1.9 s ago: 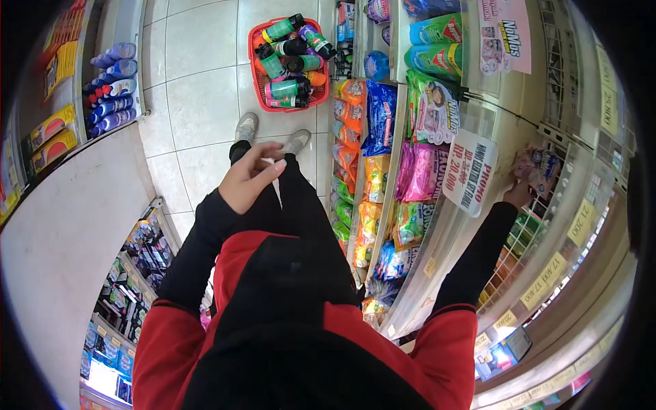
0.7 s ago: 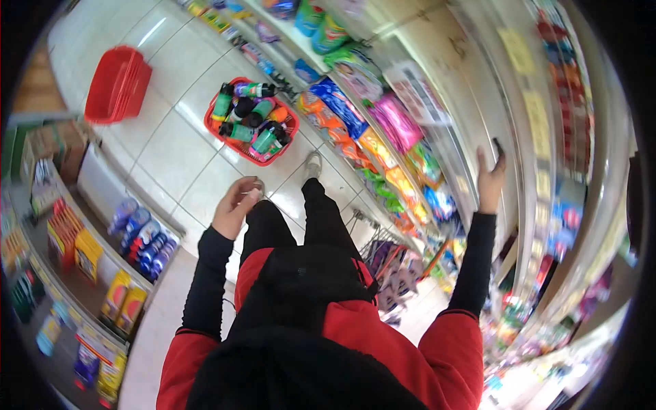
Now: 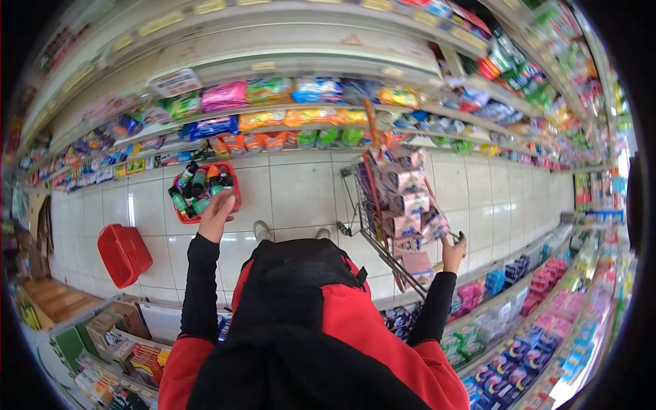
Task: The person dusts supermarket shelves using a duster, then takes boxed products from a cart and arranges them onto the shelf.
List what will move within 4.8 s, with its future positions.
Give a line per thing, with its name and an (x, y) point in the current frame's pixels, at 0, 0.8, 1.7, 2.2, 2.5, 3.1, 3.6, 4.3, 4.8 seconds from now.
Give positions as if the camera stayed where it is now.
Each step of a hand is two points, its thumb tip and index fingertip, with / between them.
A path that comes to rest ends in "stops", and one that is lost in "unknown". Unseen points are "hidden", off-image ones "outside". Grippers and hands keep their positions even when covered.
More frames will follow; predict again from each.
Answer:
pink NoMos box: (435, 225) (440, 219) (358, 209) (312, 204) (268, 188) (165, 186) (130, 182) (132, 184) (138, 171)
pink NoMos box: (416, 264) (416, 264) (418, 266) (460, 255) (435, 211) (200, 190) (157, 169) (226, 57) (189, 23)
left hand: (230, 199)/(233, 192) (333, 219)/(325, 207) (357, 212)/(362, 209) (303, 206)/(311, 201) (249, 190)/(261, 184) (160, 200)/(138, 206) (134, 190)/(115, 208) (124, 188)/(124, 206) (132, 175)/(131, 195)
right hand: (444, 236)/(462, 231) (438, 226)/(452, 226) (430, 283)/(427, 270) (474, 263)/(478, 254) (460, 224)/(444, 211) (195, 236)/(191, 182) (165, 164)/(141, 135) (221, 49)/(237, 33) (197, 29)/(199, 22)

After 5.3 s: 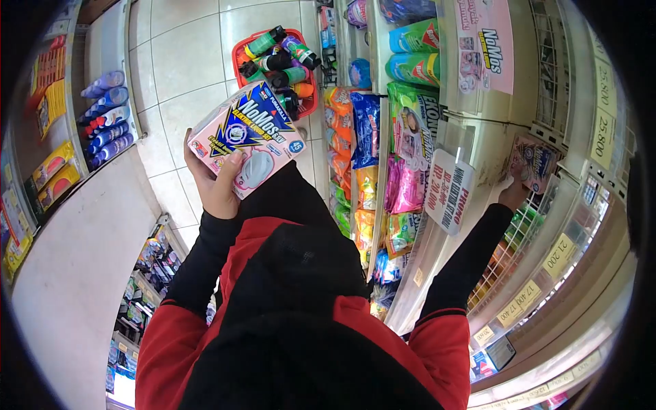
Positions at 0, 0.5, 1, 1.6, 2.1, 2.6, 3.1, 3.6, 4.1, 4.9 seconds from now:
pink NoMos box: (246, 138) (226, 130) (343, 212) (472, 256) (509, 172) (510, 166) (518, 176) hidden hidden hidden
pink NoMos box: (533, 163) (531, 162) (530, 168) (527, 179) hidden hidden hidden hidden hidden hidden
left hand: (235, 155)/(199, 129) (211, 146)/(182, 118) (319, 246)/(266, 125) (264, 211)/(265, 142) (212, 202)/(216, 148) (211, 207)/(212, 166) (158, 170)/(184, 130) (204, 239)/(223, 208) (286, 352)/(289, 336) (286, 374)/(290, 361)
right hand: (520, 166)/(529, 166) (519, 169)/(522, 175) (408, 278)/(450, 242) (490, 277)/(485, 249) (499, 196)/(514, 198) (517, 176)/(521, 173) (490, 234)/(503, 245) (323, 321)/(338, 328) (280, 353)/(275, 350) (275, 346)/(272, 346)

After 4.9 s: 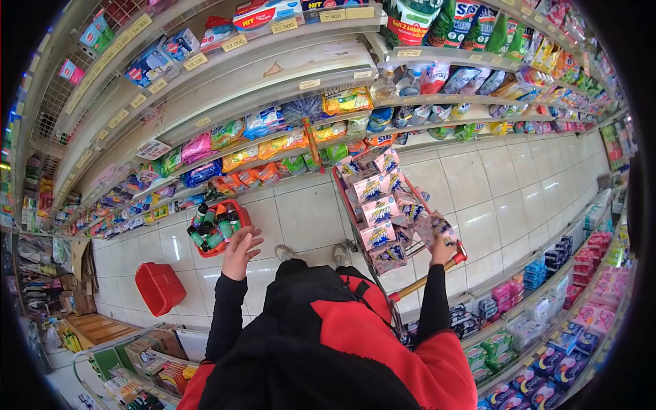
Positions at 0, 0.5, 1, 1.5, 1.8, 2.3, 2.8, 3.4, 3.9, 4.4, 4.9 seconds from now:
pink NoMos box: (436, 231) (287, 227) (156, 240) (158, 128) (153, 123) hidden hidden hidden hidden hidden hidden
pink NoMos box: hidden hidden hidden hidden hidden hidden hidden hidden (370, 191) (379, 186) (265, 206)
left hand: (247, 235)/(253, 227) (262, 253)/(244, 222) (151, 262)/(143, 249) (133, 258)/(135, 254) (124, 236)/(126, 234) (119, 228)/(123, 229) (112, 228)/(117, 227) (136, 227)/(144, 223) (188, 211)/(195, 205) (236, 205)/(243, 196) (229, 217)/(234, 194)
right hand: (439, 234)/(450, 237) (298, 227)/(299, 196) (159, 251)/(158, 214) (171, 135)/(154, 123) (149, 130)/(151, 119) (157, 126)/(164, 118) (146, 132)/(155, 122) (251, 159)/(259, 140) (360, 211)/(397, 192) (376, 209)/(413, 165) (278, 245)/(299, 168)

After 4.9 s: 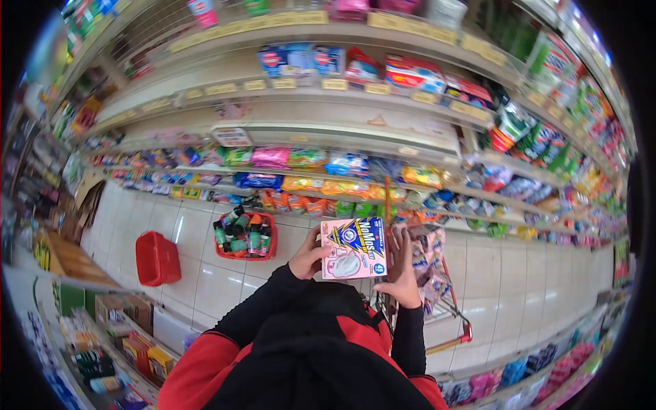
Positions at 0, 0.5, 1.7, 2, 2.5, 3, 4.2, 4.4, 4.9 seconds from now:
pink NoMos box: (354, 248) (261, 191) (232, 119) (228, 122) (226, 121) stops
pink NoMos box: hidden hidden hidden hidden hidden hidden (432, 269) (416, 265) (352, 254)
pink NoMos box: hidden hidden hidden hidden hidden hidden (436, 320) (436, 320) (411, 317)
left hand: (328, 248)/(329, 226) (214, 231)/(202, 208) (155, 202)/(159, 201) (156, 186)/(160, 187) (157, 185)/(161, 186) (194, 207)/(201, 206) (386, 256)/(389, 257) (402, 258)/(407, 257) (336, 252)/(343, 252)
right hand: (373, 289)/(407, 230) (250, 212)/(271, 175) (217, 122)/(223, 107) (212, 121)/(218, 113) (215, 118)/(225, 105) (299, 204)/(317, 192) (435, 303)/(461, 253) (431, 306)/(463, 254) (410, 323)/(426, 309)

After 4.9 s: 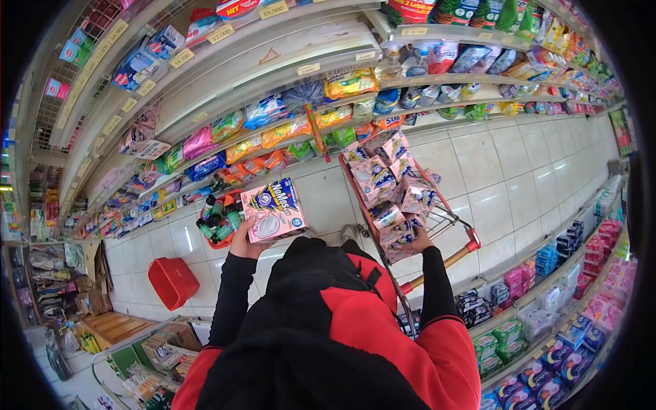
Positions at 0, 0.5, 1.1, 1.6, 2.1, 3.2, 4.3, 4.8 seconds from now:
pink NoMos box: (274, 210) (244, 206) (162, 220) (152, 239) (136, 226) (183, 103) hidden hidden
pink NoMos box: (401, 240) (401, 241) (187, 135) (149, 128) (146, 131) (155, 123) stops
left hand: (250, 217)/(266, 211) (224, 217)/(239, 210) (151, 231)/(163, 220) (144, 251)/(154, 243) (131, 239)/(137, 232) (115, 162)/(111, 163) (121, 151)/(121, 151) (126, 175)/(126, 172)
right hand: (400, 249)/(415, 226) (404, 246)/(414, 227) (196, 154)/(188, 120) (153, 136)/(139, 118) (136, 139)/(146, 133) (183, 90)/(191, 88) (163, 103)/(163, 99) (161, 113)/(163, 98)

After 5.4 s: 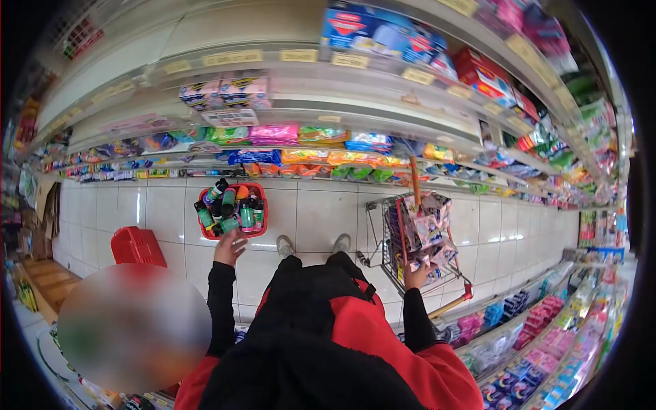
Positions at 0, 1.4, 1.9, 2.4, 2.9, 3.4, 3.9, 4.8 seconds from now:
pink NoMos box: hidden (445, 256) (387, 260) (381, 262) (321, 254) (225, 237) (216, 234) (208, 234)
pink NoMos box: hidden (490, 271) (449, 254) (456, 258) (447, 226) (340, 112) (337, 65) hidden
left hand: (230, 232)/(235, 229) (448, 258)/(436, 239) (386, 266)/(377, 253) (381, 268)/(368, 255) (315, 261)/(307, 250) (216, 245)/(210, 238) (208, 241)/(204, 239) (199, 242)/(200, 245)
right hand: (410, 264)/(419, 259) (480, 256)/(472, 239) (446, 255)/(452, 253) (464, 260)/(464, 252) (456, 233)/(453, 207) (364, 135)/(361, 106) (360, 64)/(357, 50) (297, 48)/(289, 30)

